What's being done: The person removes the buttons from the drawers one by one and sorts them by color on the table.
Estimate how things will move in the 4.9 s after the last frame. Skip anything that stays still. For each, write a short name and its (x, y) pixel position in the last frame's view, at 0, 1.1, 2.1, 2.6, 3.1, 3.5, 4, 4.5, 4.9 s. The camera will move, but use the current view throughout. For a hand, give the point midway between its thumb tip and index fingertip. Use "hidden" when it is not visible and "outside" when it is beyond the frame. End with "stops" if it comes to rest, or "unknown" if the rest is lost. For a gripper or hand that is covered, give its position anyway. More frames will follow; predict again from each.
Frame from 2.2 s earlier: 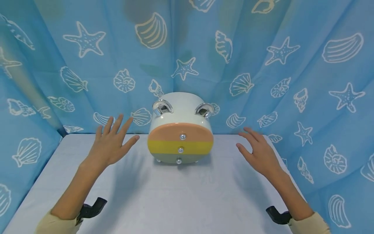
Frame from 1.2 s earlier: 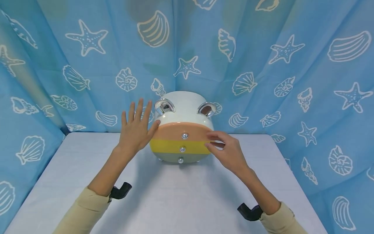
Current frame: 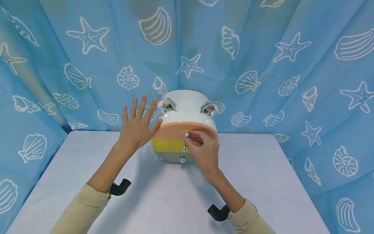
orange drawer: (185, 131) (186, 139) (186, 149) (187, 154) (187, 157) stops
right hand: (189, 136) (190, 145) (192, 161) (193, 167) (193, 171) (193, 173) (193, 175) (213, 158) (211, 145)

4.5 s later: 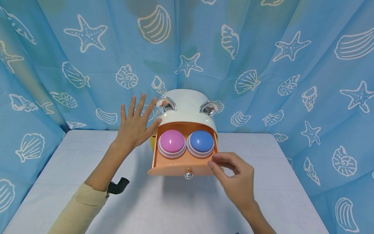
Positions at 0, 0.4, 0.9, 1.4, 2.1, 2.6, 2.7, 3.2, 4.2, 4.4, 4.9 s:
blue button: (200, 143) (200, 143) (201, 142) (200, 144) (201, 145) (206, 141) (212, 139) (240, 131) (235, 149) stops
right hand: (212, 158) (211, 145) (204, 140) (201, 143) (201, 143) (208, 140) (215, 137) (241, 129) (234, 145) stops

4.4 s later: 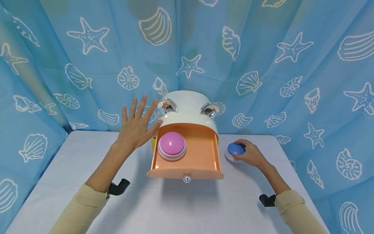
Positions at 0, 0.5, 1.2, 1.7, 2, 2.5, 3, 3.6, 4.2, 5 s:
pink button: (172, 146) (172, 146) (172, 146) (172, 146) (172, 146) (172, 146) (172, 145) (172, 145) (172, 145) (187, 141)
right hand: (235, 148) (235, 149) (239, 130) (218, 130) (201, 136) (181, 141) (177, 142) (174, 143) (175, 143) (189, 139)

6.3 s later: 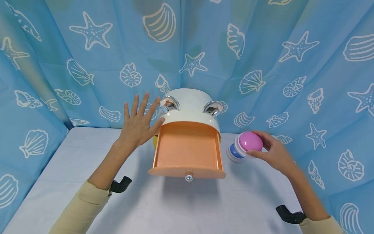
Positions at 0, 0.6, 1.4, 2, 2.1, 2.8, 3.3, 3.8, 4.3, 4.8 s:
orange drawer: (188, 157) (188, 157) (188, 157) (188, 157) (188, 157) (188, 157) (188, 157) (188, 157) (188, 156) (188, 150)
pink button: (249, 144) (242, 166) (241, 171) stops
right hand: (249, 141) (243, 162) (241, 167) (241, 167) (242, 165) (239, 167) (207, 183) (194, 179) (192, 174) (193, 165)

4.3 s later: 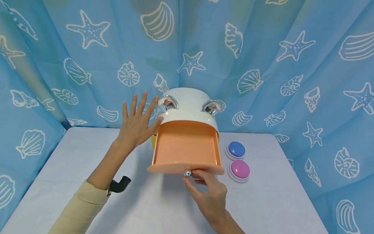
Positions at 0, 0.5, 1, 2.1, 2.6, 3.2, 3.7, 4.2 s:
orange drawer: (186, 155) (187, 149) (187, 141) (186, 130) stops
yellow drawer: (154, 140) (154, 140) (154, 140) (154, 140) (154, 140) (184, 144) (184, 144) (185, 148)
right hand: (191, 173) (192, 163) (192, 152) (191, 135) (189, 145) (186, 147) (187, 147) (187, 153)

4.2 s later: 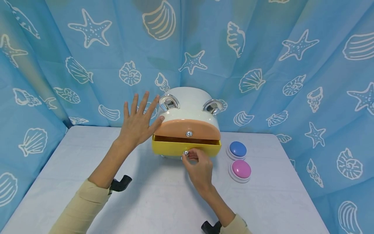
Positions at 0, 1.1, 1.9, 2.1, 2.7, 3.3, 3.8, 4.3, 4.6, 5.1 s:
yellow drawer: (186, 148) (186, 164) (186, 175) stops
right hand: (188, 152) (188, 178) (189, 189) (189, 192) (188, 197) (188, 195) (189, 193) (188, 193) (192, 194) (208, 164)

